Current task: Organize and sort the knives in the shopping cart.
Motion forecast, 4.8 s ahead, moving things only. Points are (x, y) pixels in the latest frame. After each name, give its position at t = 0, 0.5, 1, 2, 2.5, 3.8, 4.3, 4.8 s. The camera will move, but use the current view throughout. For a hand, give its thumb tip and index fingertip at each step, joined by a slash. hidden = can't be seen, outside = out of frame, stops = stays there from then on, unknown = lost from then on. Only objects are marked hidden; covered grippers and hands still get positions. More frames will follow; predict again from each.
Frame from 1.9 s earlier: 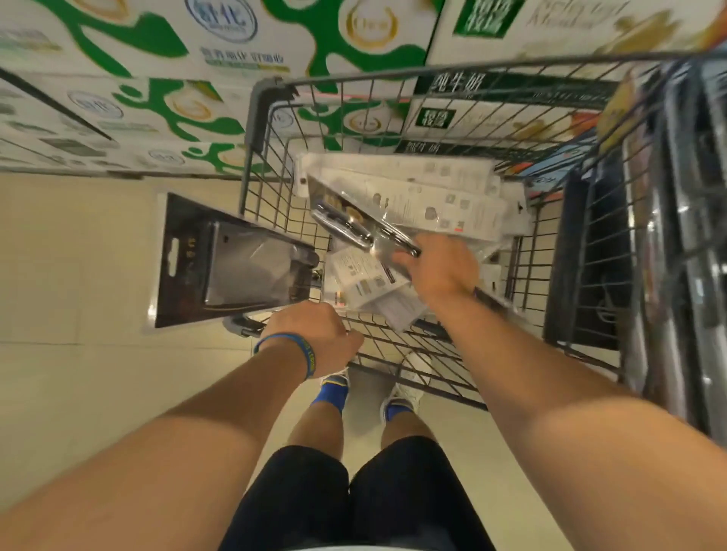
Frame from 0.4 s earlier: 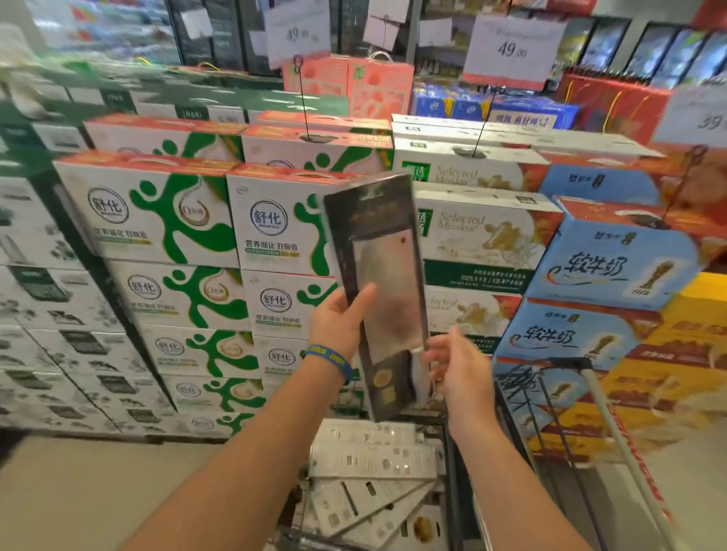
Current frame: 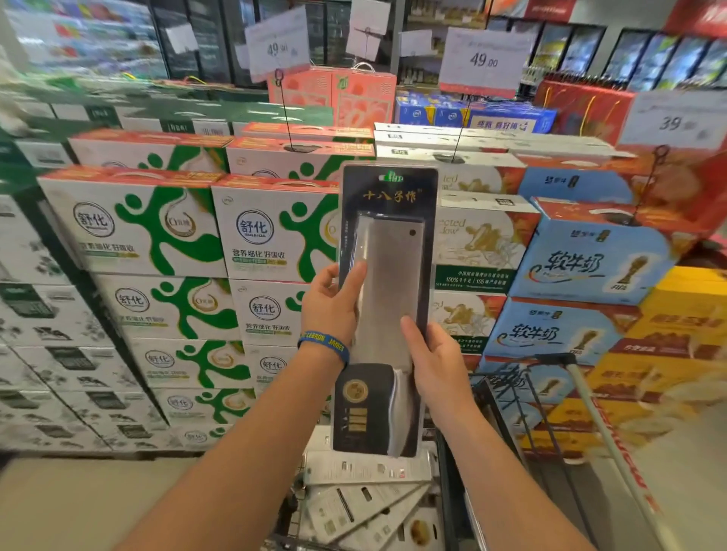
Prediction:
packaged steel-handled cleaver: (384, 309) (438, 290) (514, 310) (524, 438) (521, 455) hidden hidden hidden
packaged steel-handled cleaver: (352, 507) (352, 507) (352, 507) (352, 507) (352, 507) (352, 507) (355, 516) (353, 482)
left hand: (363, 266)/(361, 271) (426, 291)/(421, 298) (500, 305)/(492, 314) (438, 484)/(432, 505) (414, 491)/(421, 517) (314, 533)/outside stops
right hand: (404, 316)/(394, 329) (461, 297)/(445, 300) (539, 323)/(520, 328) (532, 463)/(540, 467) (507, 468)/(516, 460) (336, 542)/(341, 528) (349, 549)/(338, 503) (333, 474)/(330, 475)

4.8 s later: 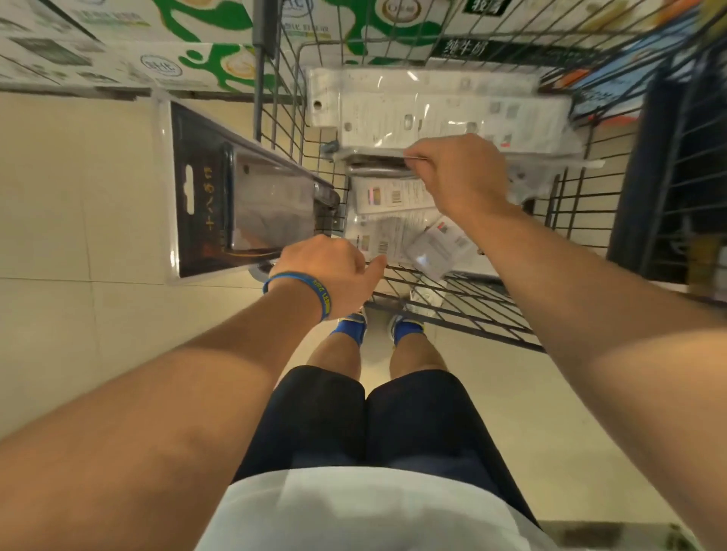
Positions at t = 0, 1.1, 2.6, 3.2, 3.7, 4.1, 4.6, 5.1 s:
packaged steel-handled cleaver: (454, 166) hidden hidden hidden outside outside hidden hidden

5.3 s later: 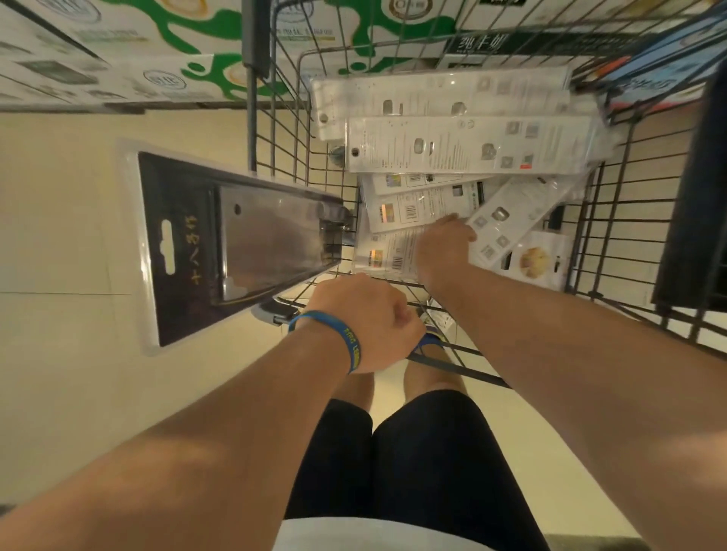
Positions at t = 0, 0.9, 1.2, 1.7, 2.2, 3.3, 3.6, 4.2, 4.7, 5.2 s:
narrow white-backed knife package: (509, 217) (509, 217) (511, 214) (464, 190) (474, 212) (501, 139) stops
packaged dark-handled cleaver: (423, 206) (423, 206) (423, 206) (423, 206) hidden (469, 207) (461, 154) hidden hidden hidden
left hand: (418, 309)/(393, 320) (416, 309)/(398, 319) (413, 311)/(393, 322) (415, 305)/(394, 316) (415, 305)/(394, 320) (419, 302)/(398, 313) (417, 295)/(391, 306) (692, 148)/(677, 209) unknown
right hand: (436, 250)/(448, 215) (435, 235)/(434, 201) (426, 241)/(431, 204) (400, 147)/(431, 149) (441, 248)/(439, 244) (463, 217)/(449, 203) (481, 211)/(469, 175) unknown

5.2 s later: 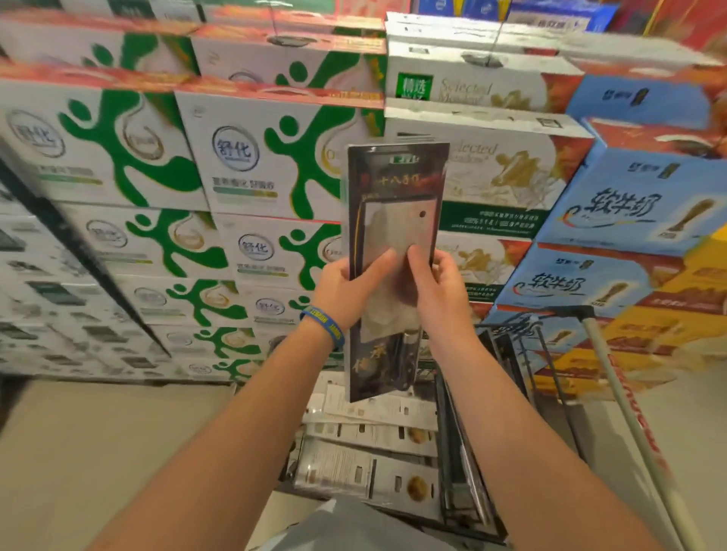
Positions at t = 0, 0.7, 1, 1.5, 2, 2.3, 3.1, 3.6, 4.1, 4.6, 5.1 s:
packaged dark-handled cleaver: (389, 270) (278, 411) (254, 413) (248, 417) (238, 446) (236, 449) (237, 418) stops
packaged dark-handled cleaver: (367, 477) (367, 477) (367, 477) (367, 477) (356, 468) (353, 468) (307, 412) (320, 394) (395, 286) (439, 235) (507, 211)
left hand: (395, 257)/(396, 260) (269, 357)/(291, 377) (255, 395)/(248, 396) (299, 422)/(303, 409) (287, 450)/(287, 434) (276, 458)/(278, 442) (300, 409)/(314, 431) (316, 406)/(324, 395) (376, 377)/(387, 351) (420, 211)/(399, 201) (514, 156)/(498, 173)
right hand: (410, 246)/(408, 251) (277, 375)/(265, 394) (256, 405)/(248, 420) (322, 461)/(319, 465) (339, 485)/(345, 451) (337, 492)/(348, 453) (342, 421)/(334, 398) (415, 403)/(379, 416) (421, 282)/(417, 285) (459, 202)/(445, 236) (532, 182)/(510, 206)

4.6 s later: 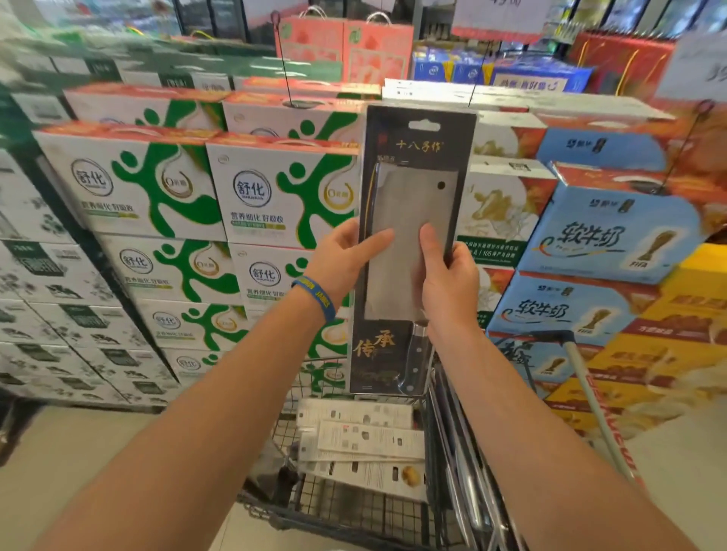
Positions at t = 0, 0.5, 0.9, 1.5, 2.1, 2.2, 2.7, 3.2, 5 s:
packaged dark-handled cleaver: (409, 250) (463, 229) (471, 229) (327, 368) (257, 386) (247, 386) (236, 387) (270, 415) hidden
left hand: (395, 231)/(383, 226) (461, 188)/(454, 202) (477, 188)/(465, 198) (360, 380)/(367, 375) (269, 429)/(260, 440) (257, 425)/(250, 426) (268, 425)/(257, 424) (317, 469)/(317, 462) unknown
right hand: (425, 224)/(422, 255) (484, 209)/(472, 229) (492, 208)/(479, 229) (385, 342)/(365, 354) (272, 438)/(265, 451) (266, 430)/(259, 449) (261, 451)/(256, 464) (264, 467)/(263, 485) unknown

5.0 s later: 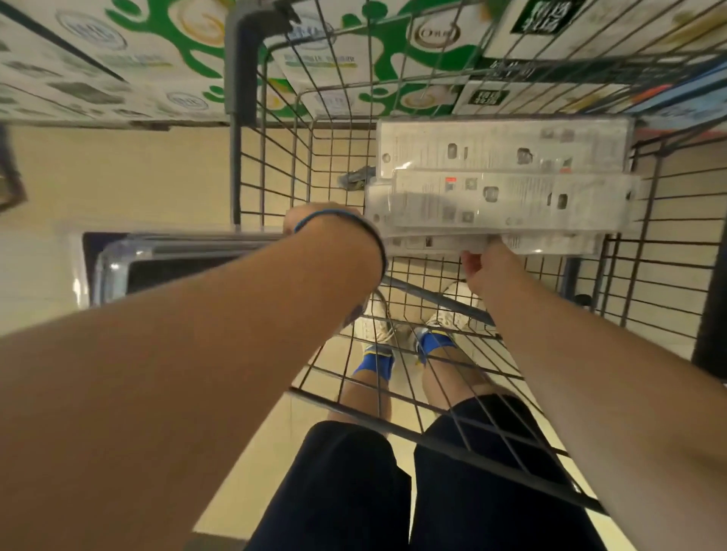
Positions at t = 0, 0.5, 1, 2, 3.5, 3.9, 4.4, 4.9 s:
packaged dark-handled cleaver: hidden hidden (251, 296) (248, 291) (264, 319) stops
packaged steel-handled knife with gold seal: hidden hidden (493, 232) (459, 235) (465, 244) (462, 249) (437, 164) hidden

